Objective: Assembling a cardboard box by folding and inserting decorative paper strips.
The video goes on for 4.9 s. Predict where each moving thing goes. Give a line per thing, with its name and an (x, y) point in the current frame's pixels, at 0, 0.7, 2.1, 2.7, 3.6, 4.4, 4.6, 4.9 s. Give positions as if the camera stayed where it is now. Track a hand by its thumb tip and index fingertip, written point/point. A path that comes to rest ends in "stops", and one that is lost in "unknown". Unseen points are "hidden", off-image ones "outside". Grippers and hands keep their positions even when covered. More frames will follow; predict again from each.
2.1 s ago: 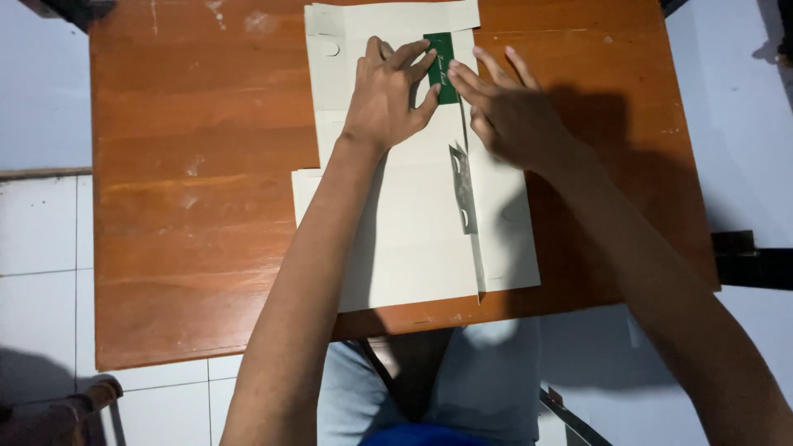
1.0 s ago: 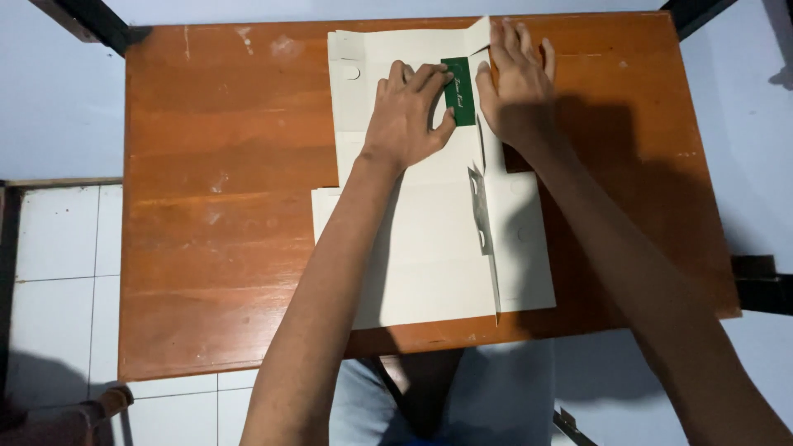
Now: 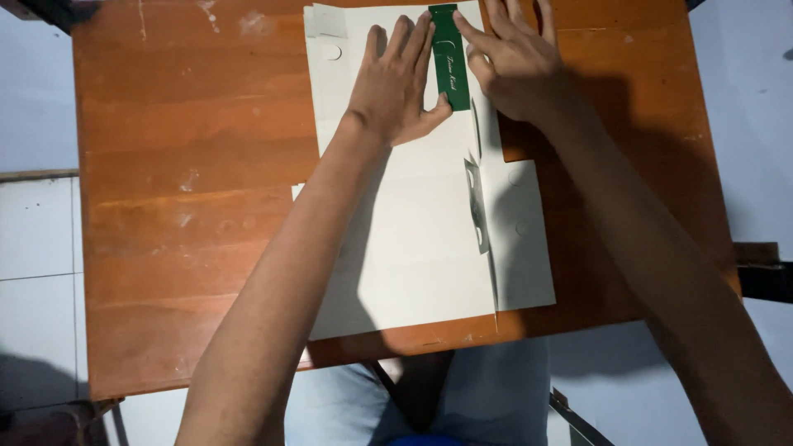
green and cream cardboard box with blossom print: (406, 166) (417, 142) (410, 188) (411, 188) (410, 190) (411, 193) (413, 188) (410, 184)
left hand: (452, 97)/(432, 22) (451, 83)/(420, 26) (425, 374)/(415, 330) (441, 325)/(395, 270) (347, 315)/(302, 281) (425, 320)/(410, 270) (418, 306)/(415, 266) (407, 303)/(405, 263)
right hand: (479, 51)/(456, 13) (598, 322)/(573, 249) (424, 353)/(422, 307) (416, 353)/(420, 304) (411, 357)/(420, 304) (411, 357)/(423, 304) (410, 358)/(420, 307) (408, 317)/(407, 272)

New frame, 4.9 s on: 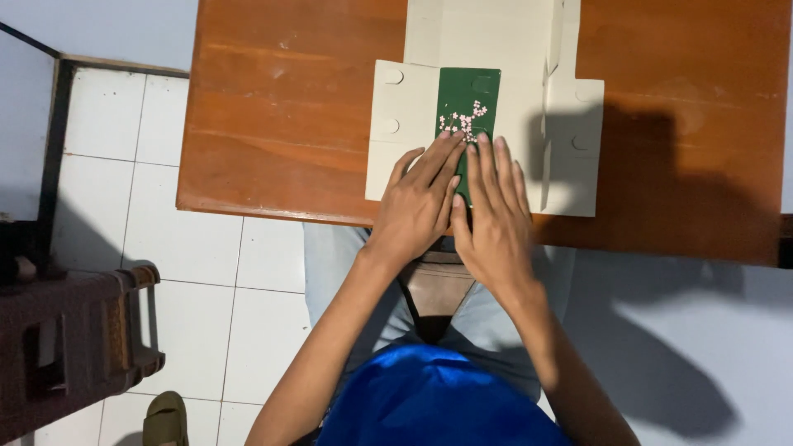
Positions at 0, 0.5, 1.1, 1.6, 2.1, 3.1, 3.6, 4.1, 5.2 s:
left hand: (459, 178)/(465, 143) (477, 158)/(457, 108) (473, 124)/(459, 75) (437, 103)/(407, 52) (435, 102)/(410, 47) (489, 102)/(464, 51) (495, 76)/(468, 25) (447, 31)/(454, 32) (490, 30)/outside

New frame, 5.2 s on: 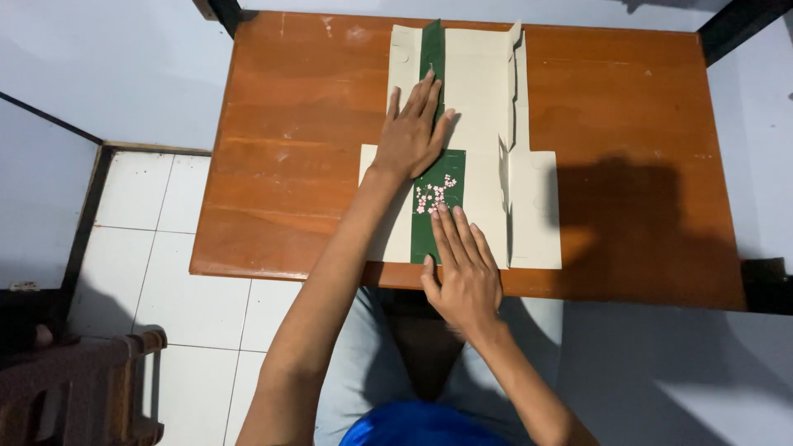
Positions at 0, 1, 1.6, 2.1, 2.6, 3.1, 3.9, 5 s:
green and cream cardboard box with blossom print: (462, 136) (461, 131) (459, 131) (457, 130) (460, 132) (460, 136) (460, 140) (451, 155)
left hand: (452, 115)/(439, 81) (469, 101)/(441, 67) (469, 86)/(437, 50) (458, 50)/(441, 51) (475, 64)/(442, 28) (486, 68)/(446, 22) (486, 128)/(449, 86) unknown

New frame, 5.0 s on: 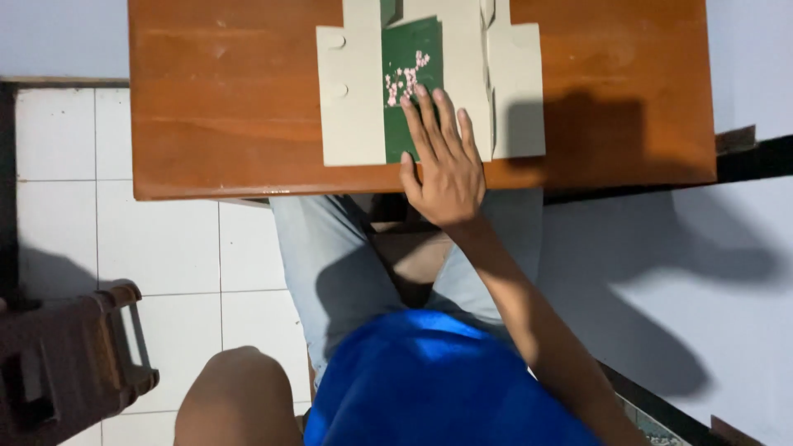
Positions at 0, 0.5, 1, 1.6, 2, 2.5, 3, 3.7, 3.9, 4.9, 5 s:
green and cream cardboard box with blossom print: (431, 22) (434, 45) (432, 28) (431, 7) (434, 11) (433, 12) outside outside outside stops
right hand: (406, 152)/(405, 102) (407, 159)/(407, 110) (412, 159)/(410, 113) (500, 78)/(473, 53) (527, 109)/(524, 71) (497, 155)/(525, 69) (511, 60)/(537, 5) (527, 64)/(521, 65) (530, 65)/(520, 80) (529, 65)/(520, 61) (528, 68)/(520, 63)

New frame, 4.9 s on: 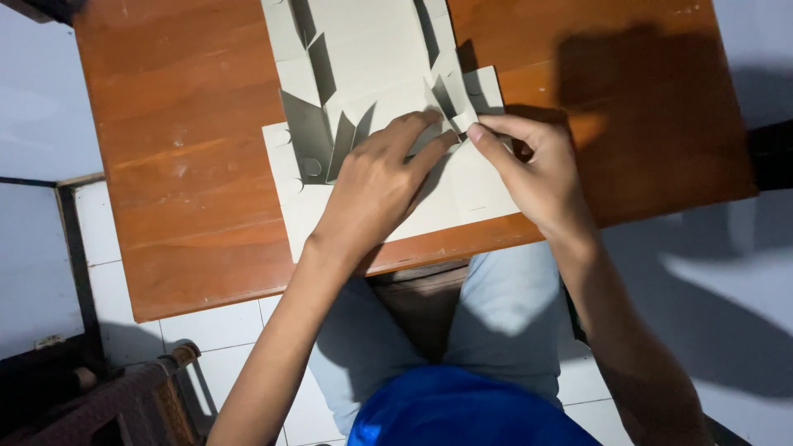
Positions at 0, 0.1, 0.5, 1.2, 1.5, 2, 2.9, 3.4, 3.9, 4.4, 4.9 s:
green and cream cardboard box with blossom print: (375, 68) (375, 67) (372, 65) (373, 64) (369, 70) (358, 72) (324, 105) (325, 103) (314, 110) (317, 116) (333, 107)
left hand: (429, 150)/(447, 143) (429, 146)/(446, 141) (437, 144)/(452, 140) (450, 155)/(452, 128) (427, 169)/(422, 140) (245, 231)/(265, 218) (316, 188)/(330, 181) (321, 186)/(337, 186) (301, 185)/(322, 210) (319, 199)/(340, 218) (326, 193)/(338, 211)
right hand: (475, 129)/(467, 122) (475, 131)/(468, 122) (473, 128)/(462, 122) (455, 113)/(469, 132) (447, 113)/(495, 132) (453, 120)/(486, 127) (335, 173)/(348, 165) (343, 166)/(358, 155) (341, 172)/(352, 160) (342, 222)/(359, 176) (335, 213)/(352, 190)

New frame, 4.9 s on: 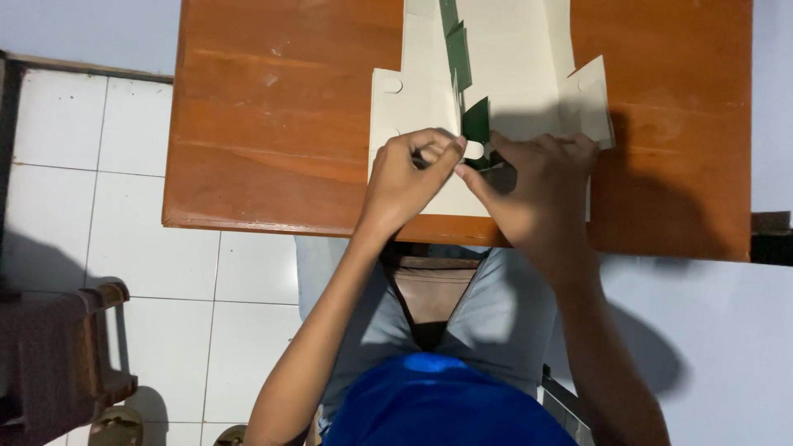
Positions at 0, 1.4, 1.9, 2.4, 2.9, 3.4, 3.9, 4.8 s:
green and cream cardboard box with blossom print: (511, 64) (518, 66) (591, 27) (497, 104) (513, 116) (514, 119) (491, 127) (494, 106)
left hand: (465, 143)/(463, 165) (453, 133)/(464, 175) (459, 75)/(466, 62) (465, 199)/(445, 189) (543, 223)/(560, 199) (556, 213)/(538, 211) (430, 149)/(408, 118) (423, 162)/(429, 90)
right hand: (460, 165)/(478, 150) (462, 156)/(487, 124) (631, 55)/(623, 34) (535, 222)/(544, 208) (550, 226)/(560, 212) (558, 219)/(575, 229) (482, 252)/(500, 241) (540, 95)/(554, 114)

